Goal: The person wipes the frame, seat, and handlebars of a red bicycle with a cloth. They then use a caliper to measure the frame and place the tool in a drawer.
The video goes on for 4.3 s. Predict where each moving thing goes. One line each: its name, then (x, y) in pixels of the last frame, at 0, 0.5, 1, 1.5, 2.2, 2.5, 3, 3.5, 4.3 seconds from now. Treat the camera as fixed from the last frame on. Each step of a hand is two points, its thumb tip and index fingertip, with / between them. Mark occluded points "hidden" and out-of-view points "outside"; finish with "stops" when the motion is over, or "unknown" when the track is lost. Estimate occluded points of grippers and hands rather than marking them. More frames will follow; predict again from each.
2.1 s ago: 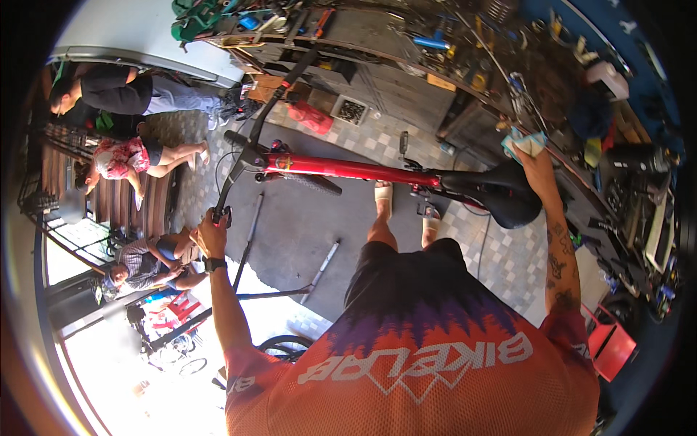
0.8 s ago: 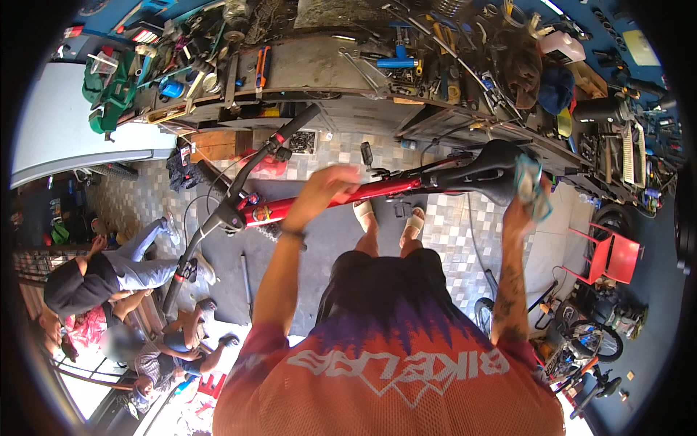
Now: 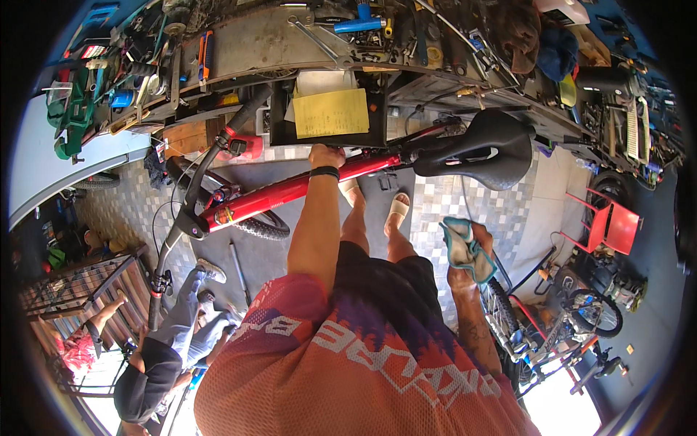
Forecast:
red mountain bicycle: (346, 172) (346, 172) (327, 173) (307, 183) (304, 173) (324, 168) stops
white cloth with blue trim: (466, 249) (367, 173) (390, 159) (399, 157) (394, 152) (369, 130) (385, 139) (380, 145) (411, 217)
yellow paper sheet: (331, 113) (331, 113) (331, 113) (349, 118) (348, 124) (337, 131) (361, 128) (349, 131) (346, 120)
left hand: (319, 138)/(322, 135) (307, 133)/(298, 122) (309, 85)/(283, 93) (329, 94)/(313, 100) (301, 86)/(290, 88) (299, 128)/(291, 124) (314, 153)/(309, 146) (311, 102)/(308, 101) (275, 128)/(267, 118)
right hand: (456, 257)/(463, 224) (378, 178)/(374, 152) (399, 160)/(396, 141) (406, 162)/(399, 140) (394, 156)/(387, 142) (370, 134)/(360, 123) (377, 146)/(379, 136) (366, 148)/(363, 131) (408, 203)/(413, 192)

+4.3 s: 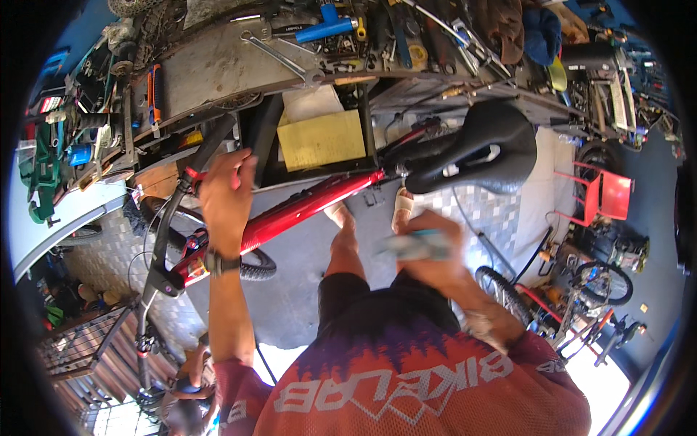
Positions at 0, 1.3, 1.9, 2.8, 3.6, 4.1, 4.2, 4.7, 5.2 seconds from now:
red mountain bicycle: (316, 199) (381, 287) (384, 306) stops
white cloth with blue trim: (414, 245) (537, 293) (559, 237) (327, 128) (355, 178) (344, 107) (331, 115) (307, 142) (314, 148)
black drawer: (316, 133) (316, 133) (316, 133) (313, 162) (317, 151) (312, 152) (312, 151) (317, 149) (320, 147)
thin yellow rag: hidden hidden hidden (275, 184) (275, 184) (275, 184) (275, 184) (292, 166) (312, 190)
yellow paper sheet: (321, 141) (321, 141) (321, 141) (321, 141) (330, 211) (319, 210) stops
off-white rag: (311, 104) (311, 104) (311, 104) (311, 104) (343, 170) (338, 174) (320, 169) (340, 172) (352, 145)
left hand: (242, 164)/(232, 154) (269, 378)/(261, 375) (291, 356)/(293, 352) (330, 208)/(323, 201) (337, 208)/(325, 200) (334, 207)/(325, 200) stops
right hand: (408, 230)/(412, 215) (539, 284)/(533, 285) (545, 237)/(542, 227) (324, 145)/(326, 114) (359, 184)/(355, 173) (335, 117)/(340, 104) (326, 119)/(325, 101) (311, 151)/(317, 142) (310, 162)/(327, 155)

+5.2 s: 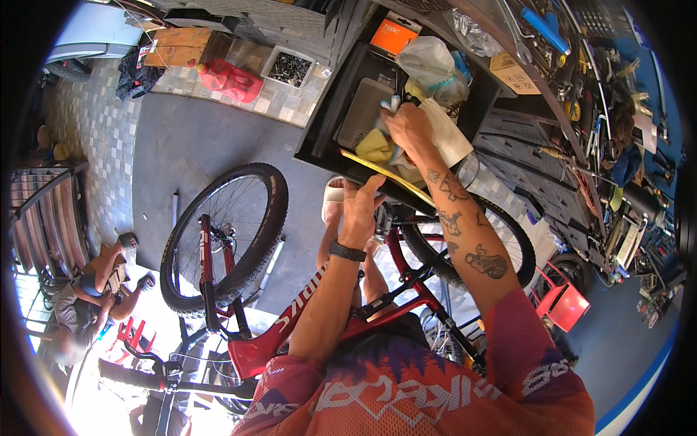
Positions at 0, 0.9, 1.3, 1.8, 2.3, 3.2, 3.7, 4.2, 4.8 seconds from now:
red mountain bicycle: (368, 311) (368, 311) (368, 311) (368, 311) (368, 311) (351, 286) (351, 257) (390, 276) (417, 256)
white cloth with blue trim: (391, 106) (397, 98) (427, 82) (487, 147) (525, 256) (510, 341) (526, 338) (553, 322) (547, 302)
black drawer: (397, 109) (396, 107) (390, 112) (398, 111) (399, 99) (431, 70) stops
digital caliper: hidden hidden hidden (447, 120) (465, 200) (549, 318) (550, 311) (574, 297) (578, 280)
thin yellow rag: (376, 145) (387, 127) (443, 111) (526, 184) (549, 334) (521, 362) (516, 367) (542, 348) (554, 331)
left hand: (379, 176)/(372, 167) (383, 178)/(373, 167) (381, 177)/(375, 167) (379, 164)/(372, 160) (383, 151)/(376, 148) (116, 300)/(112, 281) (131, 289)/(130, 281) (137, 249)/(147, 235) (196, 138)/(194, 154)
right hand: (378, 116)/(396, 122) (397, 106)/(408, 104) (420, 113)/(408, 100) (460, 167)/(461, 161) (503, 282)/(504, 262) (522, 339)/(532, 328) (525, 332)/(530, 325) (554, 313)/(549, 307) (555, 295)/(558, 288)

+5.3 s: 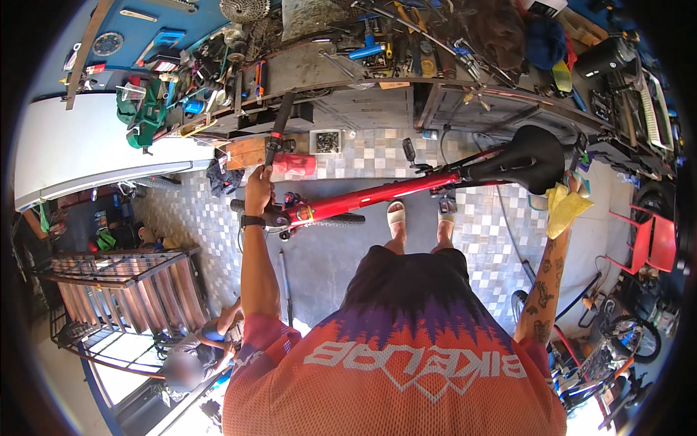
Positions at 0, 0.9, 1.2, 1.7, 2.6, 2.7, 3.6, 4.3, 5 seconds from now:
red mountain bicycle: (381, 194) (390, 203) (375, 182) (386, 207) (455, 226) (455, 225) (449, 218) (427, 202) (426, 184)
white cloth with blue trim: (561, 192) (481, 282) (517, 284) (540, 184) (595, 190) (596, 189) (599, 215) (473, 283) (436, 236)
digital caliper: (577, 155) (442, 259) (495, 259) (543, 153) (598, 172) (599, 168) (616, 193) (452, 264) (429, 214)
thin yellow rag: (564, 208) (478, 348) (511, 342) (517, 270) (586, 244) (591, 240) (579, 258) (481, 332) (454, 249)
left hand: (270, 167)/(271, 168) (340, 207)/(331, 196) (239, 229)/(222, 226) (242, 244)/(235, 236) (300, 271)/(287, 259) (305, 269)/(293, 256) (308, 249)/(290, 237) (304, 248)/(287, 240) (426, 220)/(416, 221)
right hand: (555, 186)/(563, 172) (478, 293)/(477, 282) (509, 293)/(509, 283) (530, 188)/(529, 182) (588, 191)/(586, 188) (590, 188)/(586, 184) (597, 213)/(596, 204) (467, 289)/(469, 283) (432, 230)/(436, 225)

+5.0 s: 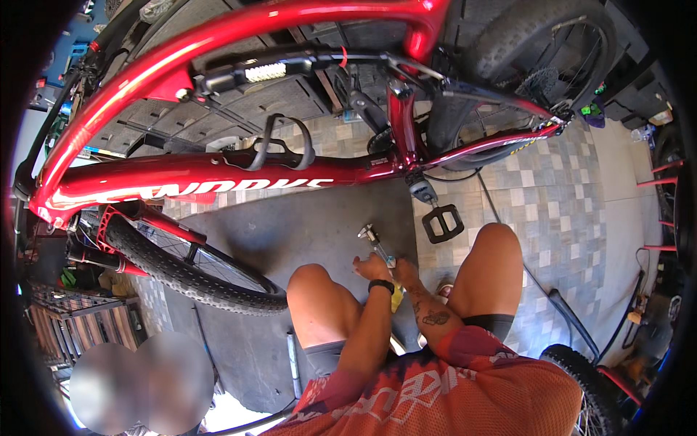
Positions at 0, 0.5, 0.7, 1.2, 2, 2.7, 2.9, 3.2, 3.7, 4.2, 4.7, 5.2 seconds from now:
digital caliper: (377, 245) (374, 239) (374, 235) (371, 240) (353, 253) (397, 118) (400, 114) (404, 110) (401, 100) (405, 94) (398, 94) (367, 170)
thin yellow rag: (397, 296) (367, 294) stops
left hand: (369, 254)/(354, 257) (295, 252)/(292, 244) (284, 267)/(282, 258) (302, 273)/(298, 263) (321, 253)/(329, 259) (333, 102)/(351, 117) (331, 101)/(348, 114) (326, 91)/(343, 110) (316, 91)/(335, 112) (315, 85)/(332, 106) (318, 84)/(338, 109) (354, 208)/(318, 171)
right hand: (386, 270)/(392, 262) (373, 262)/(379, 246) (375, 253)/(382, 243) (371, 255)/(380, 246) (374, 263)/(382, 239) (414, 140)/(435, 111) (434, 136)/(455, 111) (427, 138)/(444, 109) (439, 121)/(465, 98) (442, 116)/(465, 94) (427, 118)/(470, 97) (381, 225)/(376, 219)

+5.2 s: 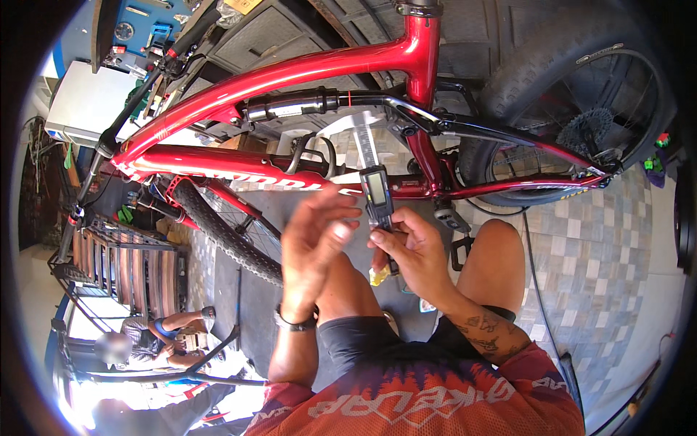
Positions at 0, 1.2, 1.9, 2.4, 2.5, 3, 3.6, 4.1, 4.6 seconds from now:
digital caliper: (376, 191) (285, 106) (268, 102) (267, 99) (267, 101) (274, 100) stops
left hand: (341, 220)/(332, 185) (260, 120)/(273, 81) (226, 106)/(240, 84) (227, 105)/(240, 83) (227, 106)/(242, 84) (233, 109)/(247, 89) stops
right hand: (375, 239)/(376, 233) (406, 70)/(406, 63) (401, 75)/(398, 66) stops

